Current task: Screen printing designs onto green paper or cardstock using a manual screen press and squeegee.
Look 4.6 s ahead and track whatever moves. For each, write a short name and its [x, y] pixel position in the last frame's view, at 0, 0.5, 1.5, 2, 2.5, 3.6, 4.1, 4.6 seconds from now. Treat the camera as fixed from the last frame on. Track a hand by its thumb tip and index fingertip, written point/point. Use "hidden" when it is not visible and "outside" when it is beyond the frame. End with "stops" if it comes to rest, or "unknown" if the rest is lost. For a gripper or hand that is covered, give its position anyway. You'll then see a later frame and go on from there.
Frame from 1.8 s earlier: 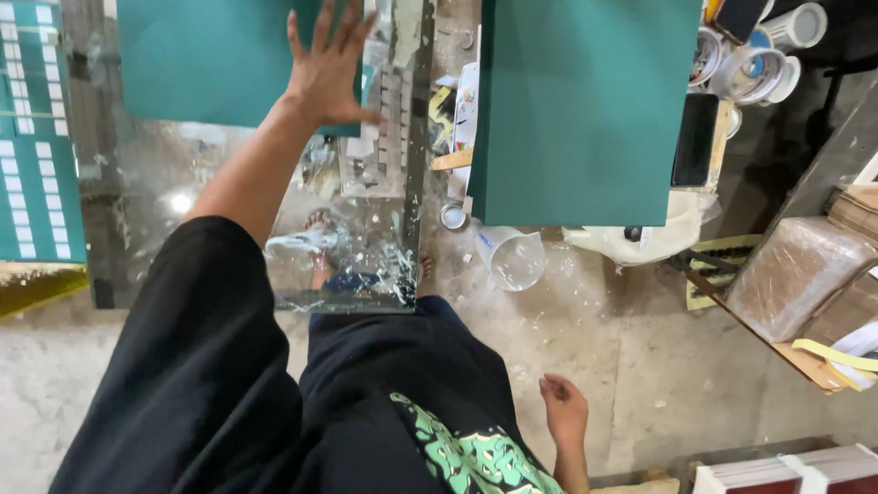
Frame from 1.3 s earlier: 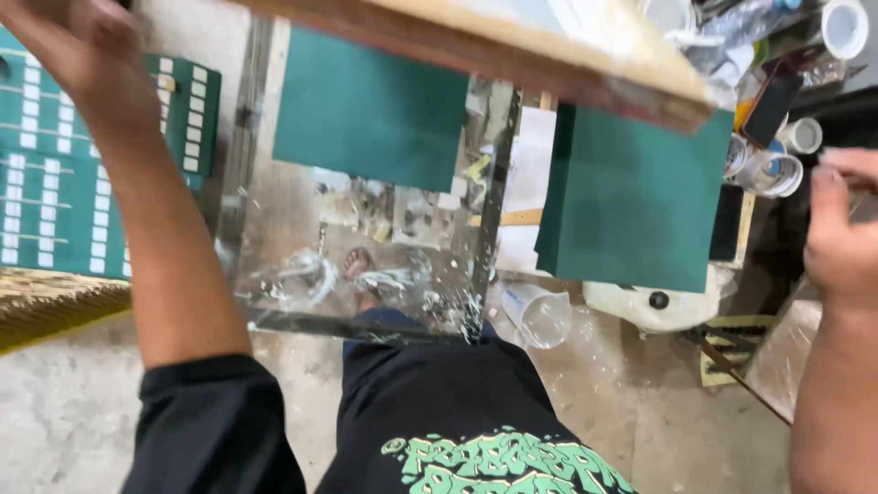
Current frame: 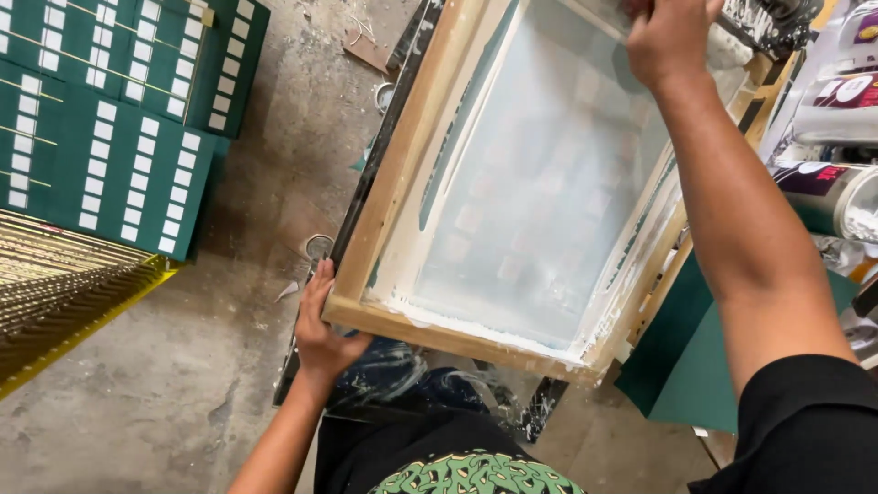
wooden screen printing frame: [528, 172] [551, 233] [560, 213] [554, 138] [548, 185] outside stops
ink-covered squeegee: hidden [534, 348] [601, 219] [646, 124] outside [729, 119] stops
green cardstock sheet: [713, 364] [713, 364] [713, 364] [713, 364] [713, 364] [709, 355] [700, 408] [574, 420]
left hand: [376, 313]/[336, 279] [395, 309]/[348, 274] [391, 306]/[340, 281] [373, 308]/[326, 285] [354, 333]/[299, 305] [594, 290]/[542, 239] [544, 293]/[528, 290] [461, 321]/[452, 307]

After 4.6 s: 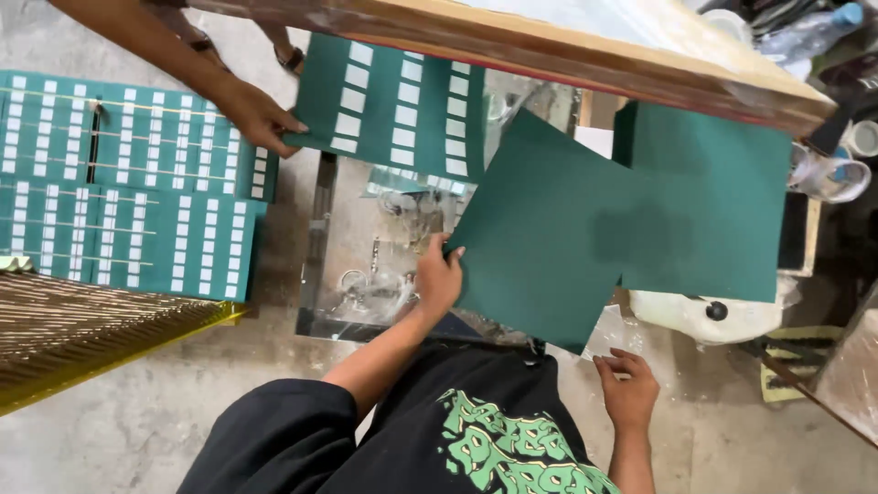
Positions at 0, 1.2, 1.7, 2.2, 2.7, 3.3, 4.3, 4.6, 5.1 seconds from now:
wooden screen printing frame: [535, 34] [535, 34] [535, 34] [477, 3] outside [442, 55] [462, 85] [469, 111] [465, 77]
ink-covered squeegee: outside outside outside outside outside outside [477, 139] [478, 183] [500, 47]
green cardstock sheet: [542, 233] [373, 133] [388, 112] [438, 76] stops
left hand: [457, 245]/[445, 234] [485, 182]/[494, 116] [473, 184]/[495, 104] [480, 140]/[462, 56] [356, 107]/[247, 51] [370, 217]/[330, 178] [386, 216]/[339, 184] [395, 215]/[341, 187] [388, 210]/[340, 183]
right hand: [598, 361]/[603, 358] [576, 426]/[583, 427] [618, 426]/[624, 426] [697, 370]/[702, 365] unknown

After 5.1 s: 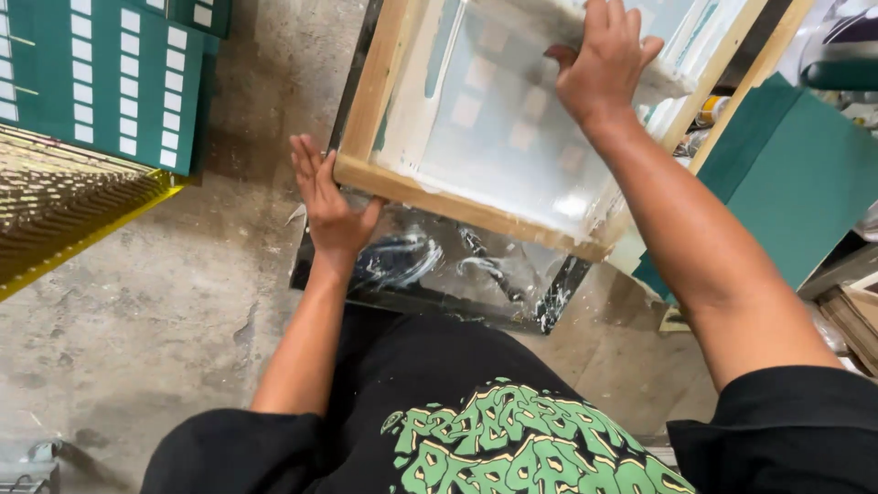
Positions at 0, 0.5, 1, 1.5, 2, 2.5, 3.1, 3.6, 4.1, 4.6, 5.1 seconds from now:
wooden screen printing frame: [535, 75] [538, 15] [570, 8] outside outside stops
ink-covered squeegee: [590, 41] outside outside outside outside outside outside outside outside hidden hidden
green cardstock sheet: [796, 185] [796, 185] [796, 185] [796, 185] [722, 205] [716, 208] [722, 211] [763, 202] [680, 298] [549, 67] [442, 43]
left hand: [385, 190]/[330, 152] [369, 195]/[320, 159] [385, 192]/[316, 149] outside [624, 189]/[583, 159] [612, 208]/[584, 188] [645, 192]/[645, 173] [634, 203]/[657, 183] [507, 239]/[519, 222] [386, 67]/[382, 40] [537, 53]/outside

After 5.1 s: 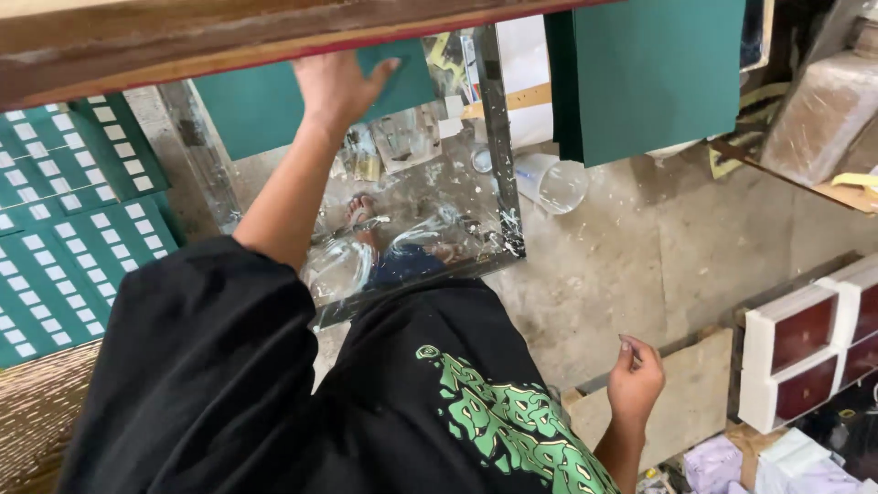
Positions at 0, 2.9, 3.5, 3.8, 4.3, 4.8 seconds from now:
wooden screen printing frame: [247, 34] [381, 30] [431, 95] [427, 118] [402, 72] [390, 30]
ink-covered squeegee: hidden hidden [454, 167] [444, 185] outside outside
left hand: [390, 66]/[342, 19] [327, 218]/[260, 194] [348, 207]/[271, 193] [354, 206]/[274, 197] [335, 209]/[269, 199] [330, 227]/[270, 213]

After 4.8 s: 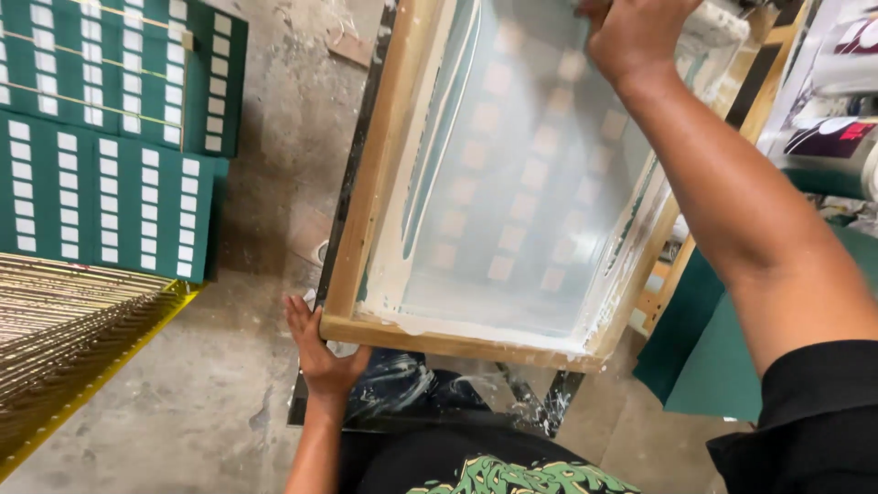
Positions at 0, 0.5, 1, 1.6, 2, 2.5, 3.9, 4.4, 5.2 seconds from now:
wooden screen printing frame: [514, 158] [526, 193] [638, 156] [525, 163] [476, 166] [439, 168] [564, 249] [550, 141] [555, 186]
ink-covered squeegee: [613, 101] outside hidden hidden hidden hidden hidden outside [552, 260]
green cardstock sheet: [727, 350] [727, 350] [727, 350] [709, 305] [510, 278] hidden hidden hidden hidden
left hand: [366, 326]/[316, 306] [373, 374]/[289, 356] [421, 269]/[264, 227] [598, 286]/[558, 257] [403, 227]/[381, 222] [507, 211]/[505, 180] [403, 413]/[293, 406] [390, 311]/[338, 278] [396, 304]/[344, 270]

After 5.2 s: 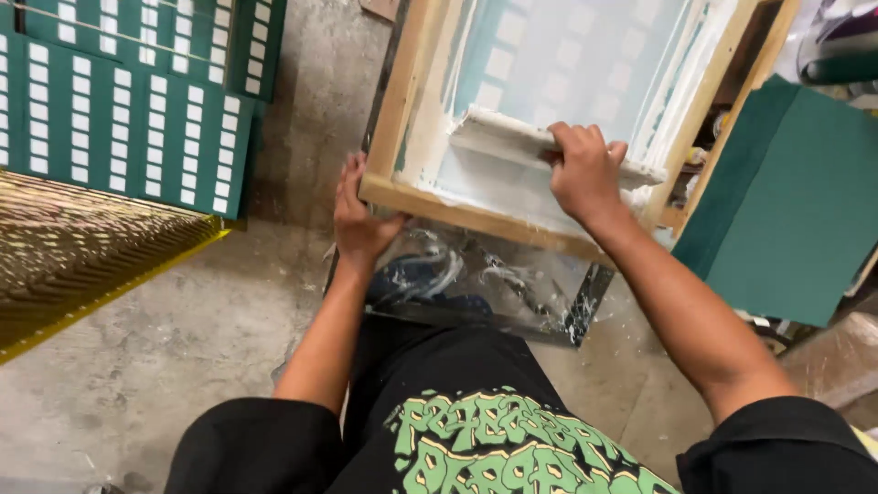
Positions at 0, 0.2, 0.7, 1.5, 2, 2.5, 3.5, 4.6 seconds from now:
wooden screen printing frame: [556, 82] [553, 115] [551, 131] [557, 41] [568, 52] outside outside outside
ink-covered squeegee: [556, 148] [562, 179] [542, 206] outside outside hidden hidden hidden
green cardstock sheet: [796, 206] [796, 206] [796, 206] [796, 206] [796, 206] [796, 206] [725, 183] [445, 100]
left hand: [410, 206]/[362, 161] [422, 209]/[366, 172] [426, 212]/[366, 174] [401, 218]/[356, 189] [415, 218]/[355, 181] [282, 85]/outside [643, 231]/[622, 219] [372, 68]/[329, 47]
right hand: [554, 158]/[550, 138] [571, 191]/[561, 164] [515, 212]/[538, 183] outside outside [713, 342]/[771, 351] [641, 351]/[678, 345] [682, 284]/[732, 279]

